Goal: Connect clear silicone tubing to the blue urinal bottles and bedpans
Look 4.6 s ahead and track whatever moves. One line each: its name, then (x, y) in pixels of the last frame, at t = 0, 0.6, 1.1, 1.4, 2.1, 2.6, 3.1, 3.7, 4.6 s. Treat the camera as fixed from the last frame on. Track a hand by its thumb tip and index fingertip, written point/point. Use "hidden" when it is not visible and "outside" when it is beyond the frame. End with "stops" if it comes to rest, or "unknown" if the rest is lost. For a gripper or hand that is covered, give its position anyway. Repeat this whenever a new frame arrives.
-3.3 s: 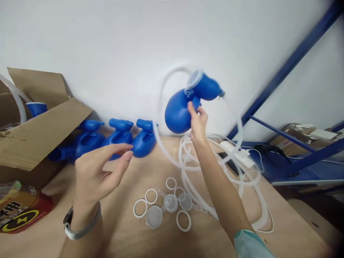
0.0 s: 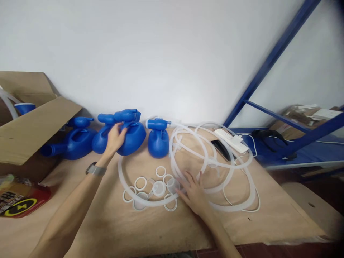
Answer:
blue urinal bottle: (132, 138) (133, 160) (140, 164) (143, 163) (137, 160) (136, 161) stops
blue receiver cup with spout: (127, 115) (145, 147) (149, 146) (152, 144) (142, 144) (142, 144) (142, 143) (143, 144) (144, 146)
small white ring: (161, 171) (160, 172) (160, 175) (160, 177) (176, 157) (160, 147) (159, 147) (158, 147) hidden
left hand: (125, 127)/(122, 122) (127, 156)/(133, 146) (133, 153)/(139, 146) (138, 151)/(142, 145) (137, 154)/(135, 147) (140, 155)/(139, 145) (140, 155)/(139, 145) (140, 155)/(138, 146) (142, 157)/(137, 150)
right hand: (177, 188)/(175, 179) (158, 176)/(158, 169) (157, 178)/(159, 172) (155, 181)/(159, 175) (171, 156)/(171, 152) (159, 152)/(157, 143) (159, 152)/(153, 145) (157, 153)/(153, 141) (155, 161)/(152, 155)

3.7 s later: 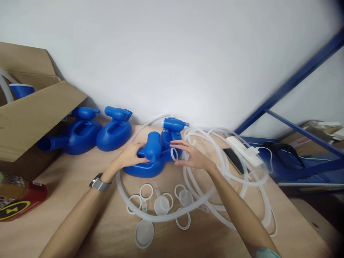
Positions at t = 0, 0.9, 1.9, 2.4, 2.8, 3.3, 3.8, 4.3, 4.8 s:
blue receiver cup with spout: (153, 146) (153, 147) (155, 147) (154, 148) (133, 143) (98, 134) (65, 229) (136, 222) (175, 208)
white ring: (146, 191) (146, 191) (146, 191) (146, 191) (146, 191) (146, 191) (143, 191) (164, 192) (190, 201)
left hand: (150, 159)/(147, 148) (152, 161)/(146, 152) (162, 135)/(158, 133) (161, 139)/(158, 136) unknown
right hand: (174, 162)/(169, 146) (168, 169)/(164, 160) (162, 158)/(162, 154) (162, 157)/(162, 155) (162, 158)/(162, 156) (162, 162)/(163, 154) (142, 199)/(137, 193) (163, 189)/(156, 180) (191, 207)/(182, 188)

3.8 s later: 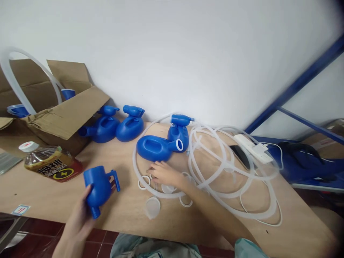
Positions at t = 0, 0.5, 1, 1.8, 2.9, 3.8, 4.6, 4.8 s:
blue receiver cup with spout: (98, 188) (147, 184) (174, 174) (182, 186) hidden (118, 172) (112, 174) (112, 174)
white ring: (153, 174) (169, 169) (189, 171) hidden hidden (124, 161) stops
clear silicone tube with cap: (239, 172) (239, 172) (239, 172) (239, 172) (236, 170) (298, 144) (219, 147) (211, 148)
left hand: (96, 179)/(102, 175) (151, 189)/(146, 172) (175, 180)/(177, 163) (180, 203)/(189, 193) unknown
right hand: (151, 180)/(148, 175) (168, 165)/(163, 160) (189, 175)/(183, 162) (185, 229)/(178, 220) (218, 162)/(211, 158) (331, 134)/(336, 120) (211, 146)/(220, 142) (206, 147)/(202, 142)

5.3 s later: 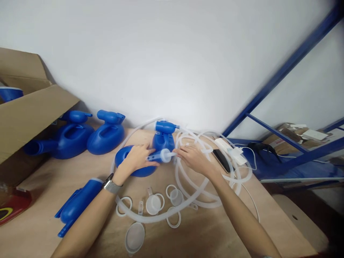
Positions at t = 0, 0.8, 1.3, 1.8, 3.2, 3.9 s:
right hand: (177, 155)/(173, 152) (161, 164)/(160, 149) (161, 162)/(158, 149) (168, 160)/(159, 147) (157, 166)/(160, 144) (158, 154)/(164, 149)

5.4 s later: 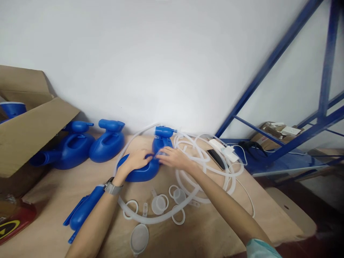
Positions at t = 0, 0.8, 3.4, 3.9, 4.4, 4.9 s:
clear silicone tube with cap: (192, 156) (192, 154) (213, 163) (226, 199) (238, 202) (219, 194)
right hand: (160, 161)/(156, 157) (156, 155)/(158, 156) (245, 177)/(243, 179) (267, 210)/(266, 212) (275, 220)/(288, 229) (234, 198)/(235, 190)

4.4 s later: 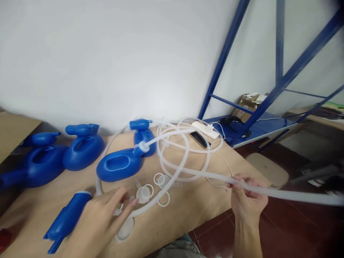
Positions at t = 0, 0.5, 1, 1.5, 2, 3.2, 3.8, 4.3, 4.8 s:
blue receiver cup with spout: (69, 217) (69, 217) (69, 217) (69, 217) (69, 217) (69, 217) (66, 216) (73, 210) (74, 201)
white ring: (83, 193) (83, 193) (83, 193) (83, 193) (83, 193) (83, 193) (72, 194) (79, 191) (76, 183)
clear silicone tube with cap: (207, 174) (198, 172) (200, 150) (191, 113) (171, 90) (188, 94) (194, 165) (202, 149) (208, 152)
looped clear silicone tube: (142, 210) (143, 209) (144, 219) (143, 212) (144, 213) (147, 212) stops
left hand: (138, 203)/(136, 193) (151, 206)/(154, 196) (143, 222)/(146, 208) (150, 207)/(156, 198) (156, 202)/(159, 186) (164, 214)/(167, 197) (83, 216)/(68, 210) (81, 212)/(61, 209) (81, 195)/(70, 193)
right hand: (233, 182)/(246, 186) (210, 171)/(213, 164) (192, 148)/(202, 134) (194, 110)/(193, 105) (169, 93)/(162, 91) (177, 106)/(175, 93) (189, 184)/(186, 178) (209, 180)/(204, 174) (222, 180)/(219, 178)

